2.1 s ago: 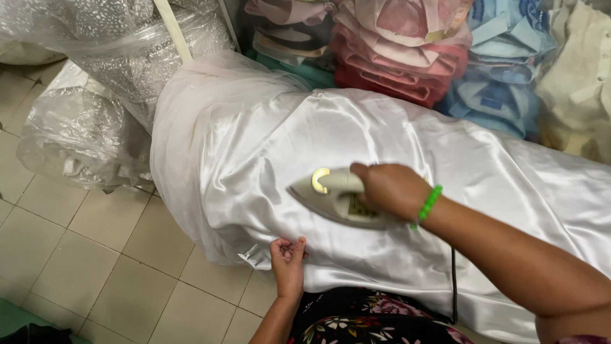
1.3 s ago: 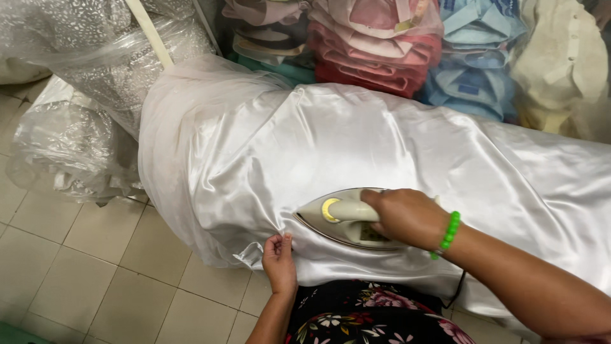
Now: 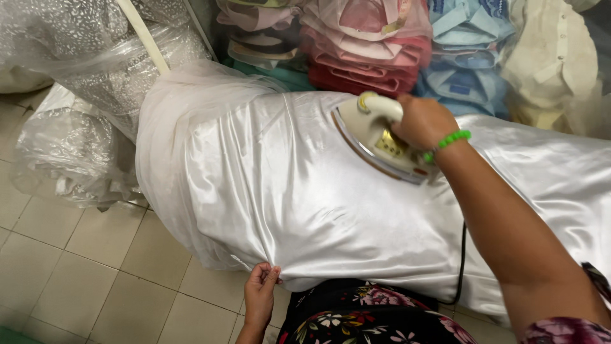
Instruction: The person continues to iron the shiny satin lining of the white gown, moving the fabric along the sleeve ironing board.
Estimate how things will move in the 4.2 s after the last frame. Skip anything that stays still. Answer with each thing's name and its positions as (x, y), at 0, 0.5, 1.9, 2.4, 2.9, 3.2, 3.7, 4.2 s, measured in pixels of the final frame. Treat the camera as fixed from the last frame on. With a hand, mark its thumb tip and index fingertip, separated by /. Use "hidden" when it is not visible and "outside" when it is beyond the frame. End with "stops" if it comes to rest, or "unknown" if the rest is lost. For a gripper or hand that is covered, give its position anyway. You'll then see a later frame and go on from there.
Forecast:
cream electric iron: (381, 139) (356, 180) (271, 138) (312, 103) (265, 125) (253, 131) (285, 115) (326, 120)
white gown with satin lining: (353, 196) (360, 206) (325, 187) (324, 185) (323, 189) (320, 190) (331, 193) (338, 191)
left hand: (278, 274)/(276, 278) (241, 157)/(224, 160) (194, 148)/(195, 156) stops
right hand: (397, 134)/(401, 123) (374, 181)/(362, 159) (277, 134)/(268, 120) (318, 92)/(321, 80) (271, 119)/(265, 107) (260, 122)/(253, 110) (293, 103)/(291, 94) (331, 112)/(333, 99)

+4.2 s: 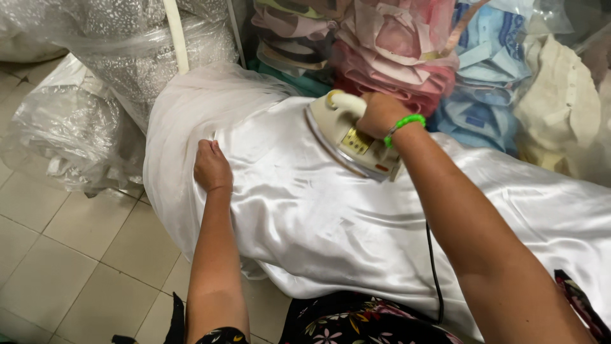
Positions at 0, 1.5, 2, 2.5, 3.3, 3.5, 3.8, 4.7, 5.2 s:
cream electric iron: (352, 136) (323, 170) (340, 167) (355, 203) (373, 170) (372, 170) (371, 170) (408, 173) (323, 174)
white gown with satin lining: (348, 205) (407, 216) stops
left hand: (215, 146)/(214, 153) (330, 151)/(305, 145) (351, 157)/(324, 149) (365, 195)/(342, 188) (393, 150)/(384, 127) (390, 151)/(377, 136) (389, 150)/(374, 119) (426, 159)/(405, 152) (336, 153)/(312, 142)

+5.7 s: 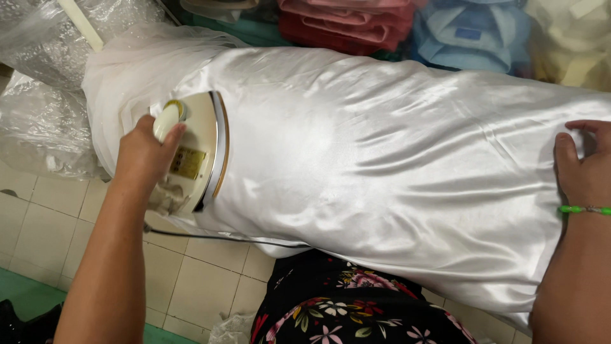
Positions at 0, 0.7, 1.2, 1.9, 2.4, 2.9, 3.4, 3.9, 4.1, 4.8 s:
cream electric iron: (188, 155) (235, 134) (294, 176) (333, 199) (362, 133) (378, 188) (415, 162) (363, 135) (295, 133) (334, 199)
left hand: (181, 129)/(162, 134) (240, 115)/(219, 109) (294, 173)/(271, 162) (331, 213)/(320, 182) (375, 119)/(346, 106) (379, 201)/(365, 168) (426, 166)/(404, 142) (374, 120)/(344, 109) (301, 112)/(276, 111) (345, 180)/(322, 177)
right hand: (566, 142)/(573, 133) (570, 135)/(577, 124) (572, 136)/(578, 127) (561, 129)/(570, 120) (563, 132)/(575, 126) (563, 131)/(571, 126) (565, 130)/(573, 127) (568, 132)/(578, 126) (565, 132)/(575, 126) (566, 134)/(578, 122)

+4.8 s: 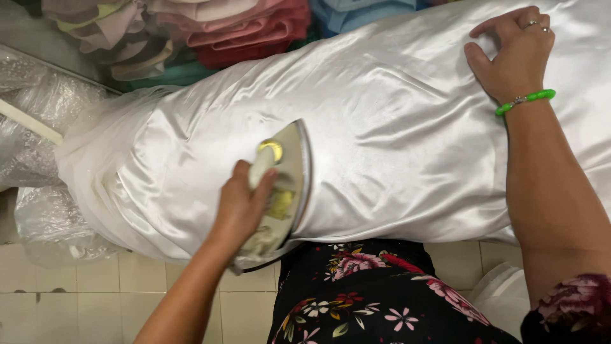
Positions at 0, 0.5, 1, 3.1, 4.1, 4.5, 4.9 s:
cream electric iron: (275, 195) (394, 157) (353, 112) (443, 95) (336, 94) (345, 185) (297, 103)
white gown with satin lining: (344, 139) (344, 139) (344, 139) (283, 155) (276, 160) stops
left hand: (274, 175)/(260, 180) (413, 127)/(404, 140) (212, 175)/(178, 175) (185, 216)/(159, 212) (326, 261)/(322, 243) (311, 255)/(314, 251) (310, 254)/(314, 253)
right hand: (471, 51)/(476, 36) (428, 140)/(434, 147) (332, 92)/(365, 87) (439, 78)/(472, 53) (323, 87)/(334, 76) (359, 202)/(359, 184) (293, 100)/(294, 85)

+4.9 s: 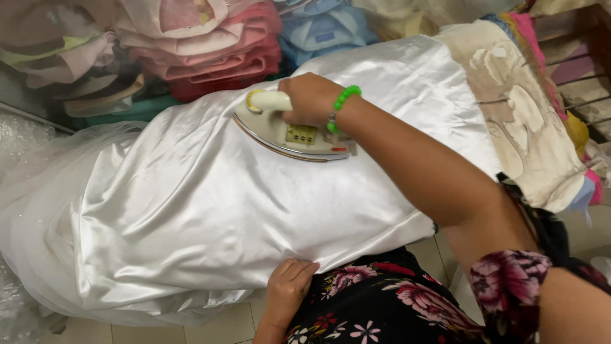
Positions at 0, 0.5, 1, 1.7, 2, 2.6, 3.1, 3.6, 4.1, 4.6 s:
cream electric iron: (289, 126) (388, 192) (456, 78) (483, 115) (436, 75) (378, 156) (344, 149) (300, 161) (280, 201) (248, 163)
right hand: (287, 123)/(284, 110) (397, 208)/(387, 189) (470, 70)/(474, 61) (487, 93)/(506, 96) (432, 64)/(438, 60) (390, 159)/(384, 143) (354, 156)/(343, 142) (307, 163)/(298, 152) (293, 206)/(272, 199) (248, 161)/(239, 148)

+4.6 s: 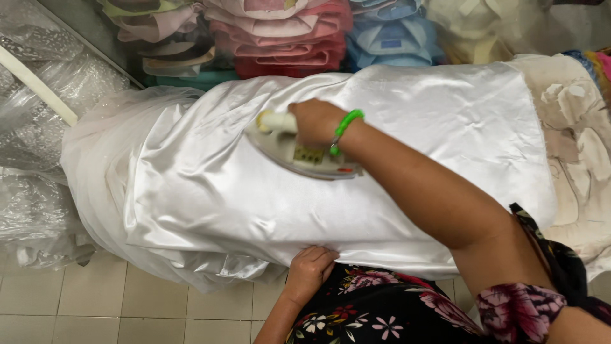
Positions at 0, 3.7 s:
cream electric iron: (299, 145) outside
right hand: (301, 143)/(294, 130) (485, 137)/(525, 126)

